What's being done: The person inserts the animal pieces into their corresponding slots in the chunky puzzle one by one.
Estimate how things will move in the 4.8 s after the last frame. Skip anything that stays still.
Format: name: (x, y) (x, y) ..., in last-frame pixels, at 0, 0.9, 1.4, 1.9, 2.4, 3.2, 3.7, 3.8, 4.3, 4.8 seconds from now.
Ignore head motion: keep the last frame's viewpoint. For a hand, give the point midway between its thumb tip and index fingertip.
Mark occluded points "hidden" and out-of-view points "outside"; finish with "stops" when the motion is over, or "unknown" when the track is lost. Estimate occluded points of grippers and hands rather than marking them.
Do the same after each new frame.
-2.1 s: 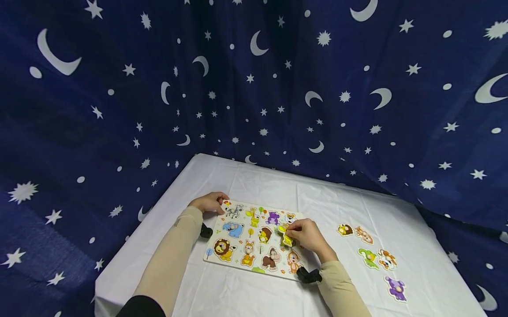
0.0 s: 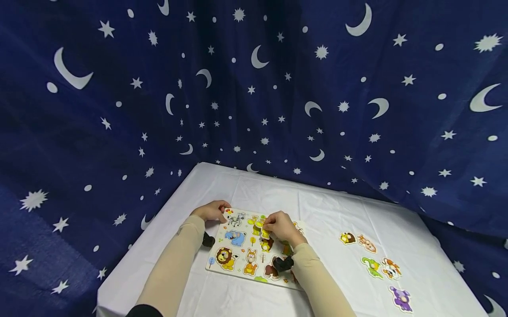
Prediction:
right hand: (268, 230) (260, 227) (260, 227) (272, 224) (310, 225) (354, 231) (359, 238) stops

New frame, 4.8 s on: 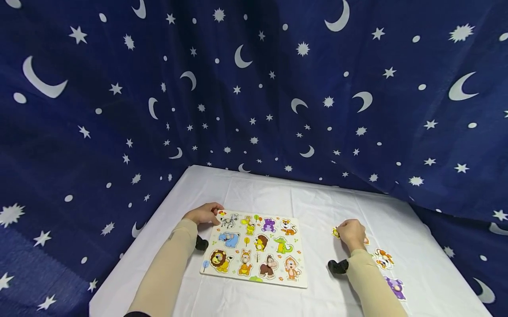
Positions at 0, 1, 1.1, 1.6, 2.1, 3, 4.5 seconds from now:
brown and yellow hedgehog puzzle piece: (337, 232) (331, 231) (330, 231) (326, 231) (320, 231) (311, 230) (297, 231)
right hand: (348, 233) (341, 232) (340, 232) (336, 232) (329, 231) (318, 230) (304, 231)

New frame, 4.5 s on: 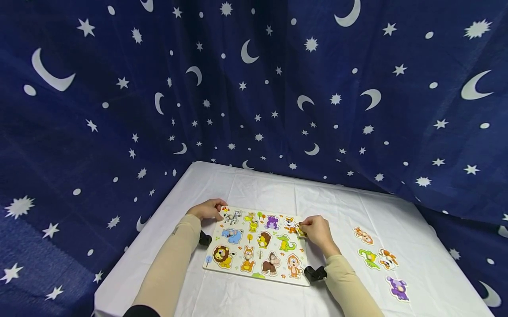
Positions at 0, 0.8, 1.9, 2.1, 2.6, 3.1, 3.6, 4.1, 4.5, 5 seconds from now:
brown and yellow hedgehog puzzle piece: (302, 230) (294, 232) (283, 235) (281, 236) (276, 237) (270, 237) (265, 240) stops
right hand: (307, 229) (300, 232) (288, 234) (285, 236) (280, 237) (275, 239) (269, 240) stops

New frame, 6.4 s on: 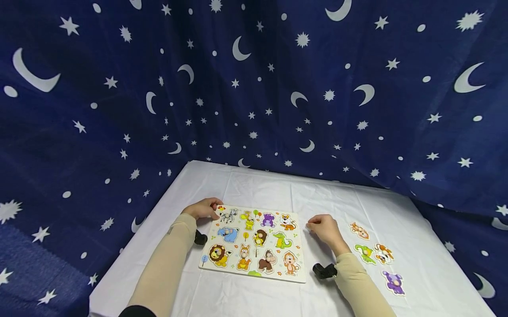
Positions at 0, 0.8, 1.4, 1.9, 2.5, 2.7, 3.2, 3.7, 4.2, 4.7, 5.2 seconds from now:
orange monkey puzzle piece: (359, 231) (358, 230) (357, 230) (356, 229) (355, 229) (353, 229) (351, 230) (350, 230) (345, 232) (340, 233) (332, 234)
right hand: (315, 227) (361, 228) (369, 233) (369, 233) (368, 233) (367, 233) (364, 232) (361, 232) (356, 232) (349, 231) (340, 233)

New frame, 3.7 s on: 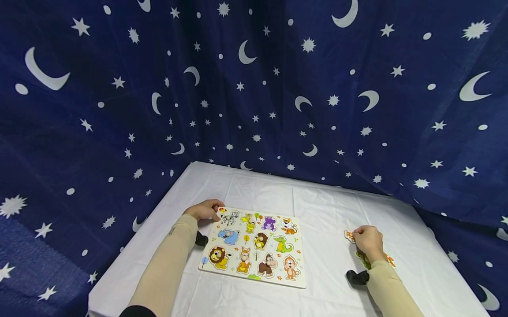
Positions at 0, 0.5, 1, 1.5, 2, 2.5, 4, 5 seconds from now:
orange monkey puzzle piece: (352, 236) (347, 237) (342, 238) (333, 239) (325, 242) (320, 245) (300, 254) (291, 265)
right hand: (363, 238) (358, 238) (351, 237) (341, 239) (333, 242) (327, 245) (305, 258) (296, 269)

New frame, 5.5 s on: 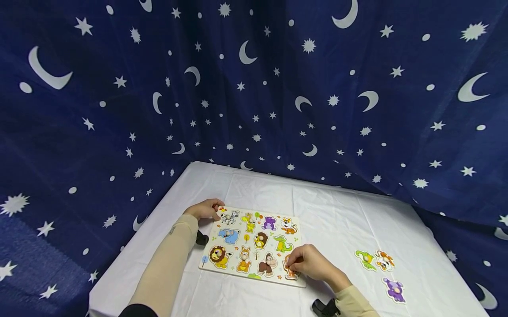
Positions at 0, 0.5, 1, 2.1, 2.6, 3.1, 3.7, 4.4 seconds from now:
right hand: (296, 271) (296, 272) (294, 273) (337, 254) (360, 253) (373, 256) (373, 259) (372, 260)

